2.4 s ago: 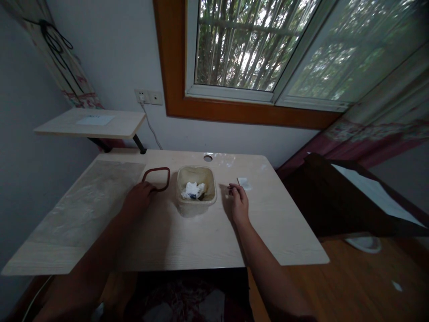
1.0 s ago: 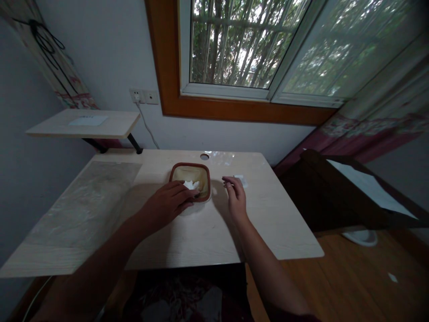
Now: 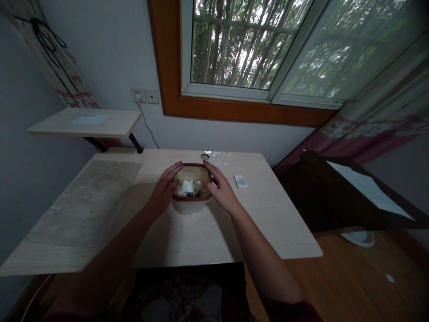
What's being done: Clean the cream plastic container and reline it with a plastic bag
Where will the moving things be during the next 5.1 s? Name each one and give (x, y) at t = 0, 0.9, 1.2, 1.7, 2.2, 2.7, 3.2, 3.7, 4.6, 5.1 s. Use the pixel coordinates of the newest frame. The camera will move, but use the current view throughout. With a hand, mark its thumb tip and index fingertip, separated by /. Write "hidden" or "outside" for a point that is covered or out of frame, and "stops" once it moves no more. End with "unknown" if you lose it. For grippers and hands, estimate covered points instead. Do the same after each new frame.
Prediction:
cream plastic container: (192, 187) (192, 187) (192, 187) (192, 187) (192, 187) (192, 187) (194, 189) (182, 193) stops
small white folded wipe: (241, 181) (241, 181) (241, 181) (241, 181) (241, 181) (240, 180) (239, 180) (236, 182) (173, 175) (152, 178)
left hand: (178, 180)/(185, 167) (175, 181)/(181, 166) (174, 180)/(183, 173) (187, 200)/(178, 204) (181, 213)/(176, 206) (180, 213)/(191, 191) (187, 215)/(177, 180) (170, 214)/(171, 186) (157, 181)/(167, 186) (150, 178)/(152, 181)
right hand: (204, 182)/(202, 163) (206, 180)/(202, 164) (210, 177)/(202, 166) (196, 205)/(199, 205) unknown

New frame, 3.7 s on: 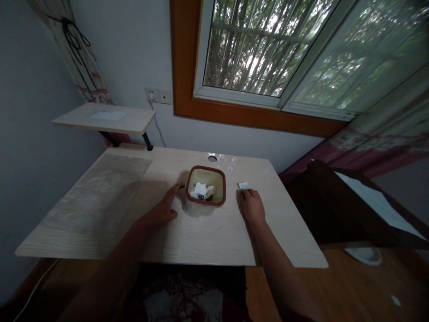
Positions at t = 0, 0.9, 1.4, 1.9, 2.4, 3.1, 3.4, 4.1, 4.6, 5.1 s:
cream plastic container: (206, 190) (206, 190) (206, 190) (206, 190) (200, 189) (169, 188) (170, 189) (111, 160) (113, 167) (113, 165)
brown plastic rim ring: (206, 185) (206, 185) (206, 185) (206, 185) (199, 185) (169, 184) (169, 184) (103, 153) (108, 159) (109, 157)
small white folded wipe: (243, 186) (192, 173) (168, 175) (123, 177) (122, 176) (122, 176) (122, 176) hidden hidden hidden
left hand: (178, 211)/(181, 184) (172, 177)/(180, 184) (165, 175)/(165, 178) (121, 174)/(111, 168) (186, 215)/(185, 178) (132, 180)/(134, 178) (157, 182)/(151, 185) (89, 157)/(85, 161) (93, 160)/(91, 160) (94, 158)/(91, 159)
right hand: (243, 195)/(241, 193) (204, 186)/(196, 181) (195, 200)/(186, 191) (220, 205)/(229, 186) (213, 202)/(214, 186) (191, 200)/(192, 185) (198, 197)/(197, 187) stops

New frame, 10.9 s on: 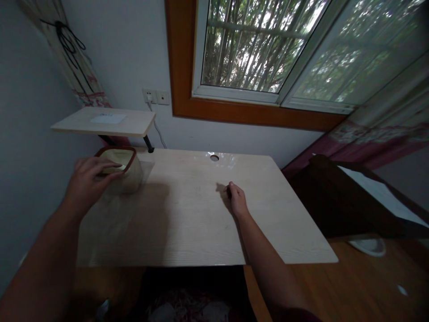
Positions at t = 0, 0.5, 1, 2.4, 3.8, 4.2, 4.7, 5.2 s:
cream plastic container: (121, 170) (118, 171) (117, 172) (160, 166) (169, 170) (172, 170) (187, 171) (195, 173)
brown plastic rim ring: (114, 161) (112, 162) (111, 162) (159, 160) (169, 164) (172, 164) (188, 166) (196, 167)
left hand: (121, 173)/(118, 167) (110, 178)/(109, 173) (112, 178)/(112, 174) (161, 177)/(157, 175) (170, 185)/(167, 171) (174, 187)/(172, 173) (187, 191)/(183, 169) (188, 192)/(177, 161)
right hand: (231, 183)/(224, 192) (228, 184)/(224, 192) (227, 184)/(224, 192) (225, 184)/(222, 193) (216, 189)/(215, 184) (216, 190)/(215, 184) (215, 190)/(215, 185) (214, 191)/(217, 177)

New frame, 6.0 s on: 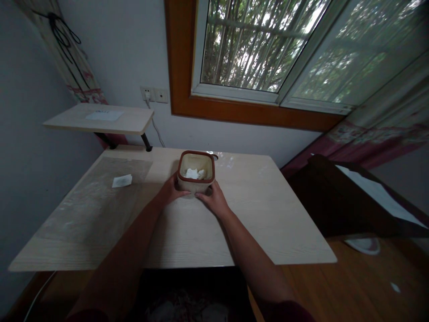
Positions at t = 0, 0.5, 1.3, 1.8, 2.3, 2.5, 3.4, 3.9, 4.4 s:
brown plastic rim ring: (196, 167) (198, 175) (198, 178) (198, 178) (199, 177) (198, 177) (199, 173) (200, 167) (201, 171)
left hand: (191, 193)/(184, 170) (193, 194)/(187, 169) (189, 183)/(186, 168) (190, 184)/(186, 169) (191, 189)/(187, 169) (191, 189)/(187, 169) (191, 192)/(187, 171) (191, 192)/(187, 171) (188, 194)/(186, 175)
right hand: (196, 195)/(203, 176) (197, 195)/(205, 175) (199, 195)/(207, 173) (199, 195)/(208, 173) (200, 196)/(208, 174) (200, 195)/(208, 174) (200, 194)/(208, 175) (202, 192)/(206, 179) (217, 185)/(216, 172)

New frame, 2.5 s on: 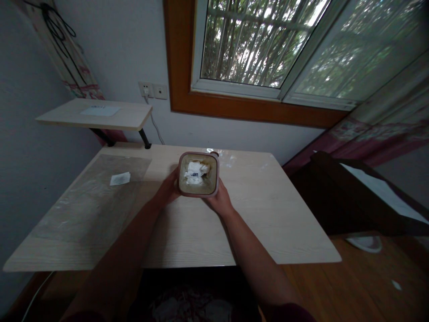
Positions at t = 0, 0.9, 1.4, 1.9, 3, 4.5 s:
brown plastic rim ring: (198, 174) (199, 170) (200, 164) (201, 169) (197, 165) (192, 165)
left hand: (191, 186)/(186, 166) (191, 190)/(187, 169) (191, 189)/(187, 169) (187, 192)/(186, 172) (173, 174)/(178, 171) unknown
right hand: (200, 193)/(208, 171) (200, 192)/(208, 172) (202, 190)/(206, 176) (218, 183)/(217, 169) (206, 190)/(212, 179) (212, 186)/(213, 175)

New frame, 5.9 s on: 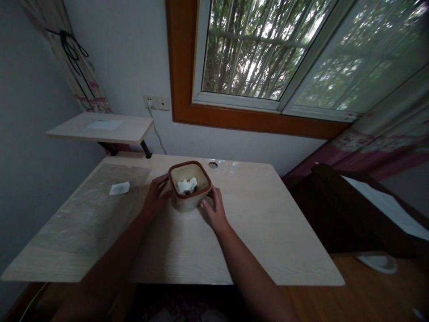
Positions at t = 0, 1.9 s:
brown plastic rim ring: (190, 179) (190, 192)
right hand: (203, 201)/(208, 184) (198, 210)/(202, 190)

